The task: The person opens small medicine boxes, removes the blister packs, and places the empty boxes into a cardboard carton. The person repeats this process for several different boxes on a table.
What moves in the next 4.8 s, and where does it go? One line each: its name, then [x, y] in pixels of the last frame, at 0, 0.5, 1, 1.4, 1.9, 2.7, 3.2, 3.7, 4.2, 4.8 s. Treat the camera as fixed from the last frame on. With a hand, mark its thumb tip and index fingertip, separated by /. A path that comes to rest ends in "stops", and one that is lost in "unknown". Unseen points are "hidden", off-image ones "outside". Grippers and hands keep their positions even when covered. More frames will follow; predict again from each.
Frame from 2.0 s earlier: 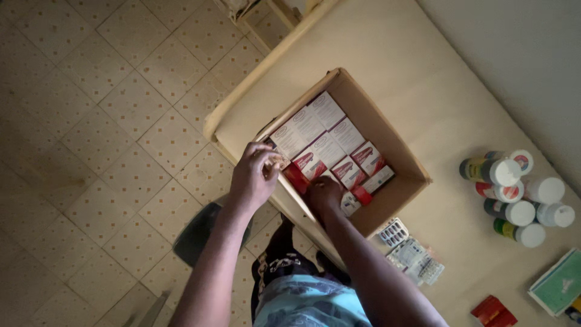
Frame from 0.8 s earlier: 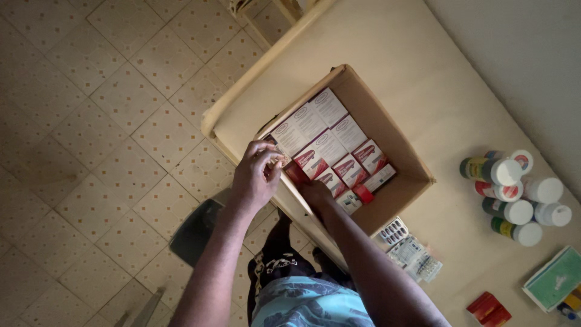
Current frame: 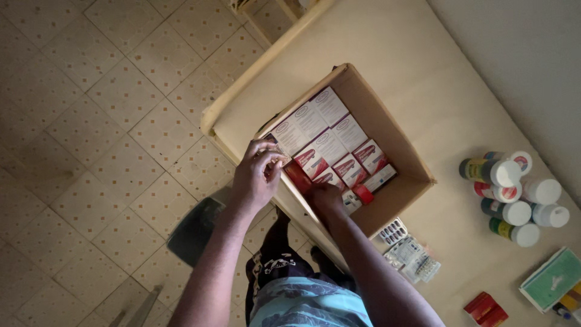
left hand: [280, 164]/[280, 157] [280, 162]/[279, 157] [279, 163]/[278, 157] [280, 164]/[280, 159] [278, 169]/[278, 164] [282, 174]/[282, 170] [360, 236]/[358, 233] outside/[428, 322] outside outside
right hand: [312, 190]/[309, 191] [308, 180]/[307, 185] [308, 183]/[313, 182] [295, 180]/[296, 180] [290, 178]/[285, 175] [394, 216]/[373, 209] [420, 282]/[407, 269] [419, 305]/[413, 297] outside outside

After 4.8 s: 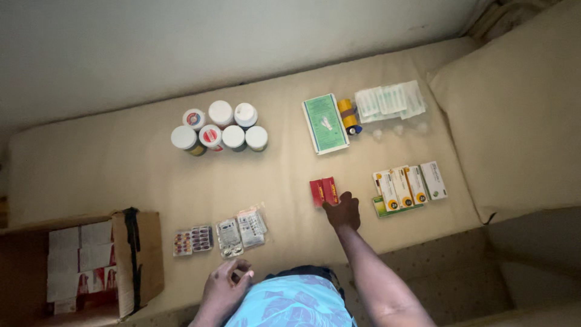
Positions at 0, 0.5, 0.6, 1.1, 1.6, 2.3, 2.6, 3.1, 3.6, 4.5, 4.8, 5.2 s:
small red medicine box: [318, 192] [321, 190] [308, 200] [242, 255] [228, 255] [223, 253] [222, 257] [216, 275] [211, 269] [210, 265] [210, 254] [213, 253]
left hand: [251, 274]/[246, 267] [251, 262]/[247, 255] [253, 257]/[248, 246] [242, 271]/[237, 245] [217, 255]/[223, 254] [218, 258]/[217, 240] [221, 278]/[223, 248] [213, 297]/[221, 264] [213, 289]/[218, 258] [209, 285]/[216, 258] [220, 260]/[205, 249] [210, 258]/[199, 253]
right hand: [323, 204]/[342, 199] [321, 205]/[334, 196] [310, 213]/[320, 199] [256, 264]/[248, 238] [242, 255]/[244, 255] [239, 250]/[239, 252] [237, 252]/[237, 258] [220, 285]/[222, 277] [226, 284]/[211, 272] [227, 284]/[211, 270] [224, 285]/[214, 255] [227, 275]/[222, 256]

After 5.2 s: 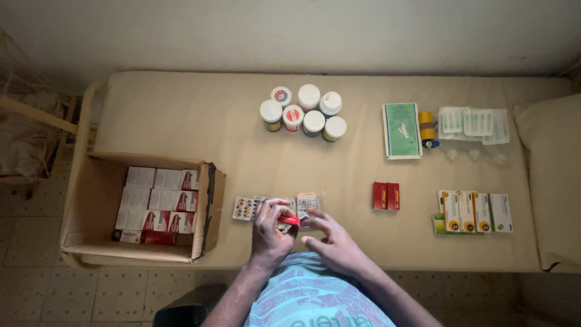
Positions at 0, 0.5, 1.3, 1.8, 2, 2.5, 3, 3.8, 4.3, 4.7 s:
blister pack of pink pills: hidden hidden hidden hidden hidden [315, 211] [312, 219] [312, 223] [311, 219] [308, 220]
left hand: [294, 223]/[288, 214] [295, 217]/[291, 210] [303, 219]/[294, 211] [307, 223]/[296, 213] [304, 225]/[293, 214] [299, 231]/[295, 211] [301, 235]/[294, 216] [306, 236]/[294, 220] stops
right hand: [304, 242]/[300, 225] [304, 247]/[297, 225] [303, 227]/[301, 218] [308, 227]/[310, 223] [314, 226]/[314, 224] [332, 213]/[328, 211] [327, 216]/[325, 212] [326, 221]/[325, 218] [325, 217]/[326, 214] [322, 222]/[322, 220]

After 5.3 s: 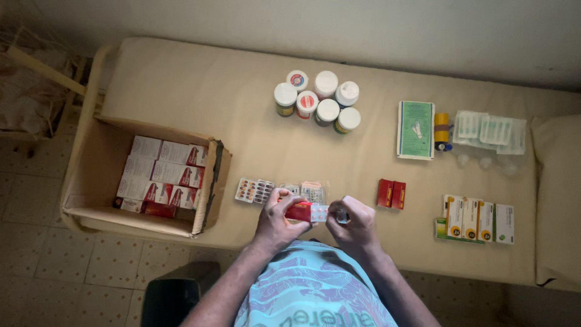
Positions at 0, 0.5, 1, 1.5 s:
left hand: [312, 225]/[302, 200] [317, 226]/[311, 203] [317, 230]/[312, 202] [318, 233]/[317, 206]

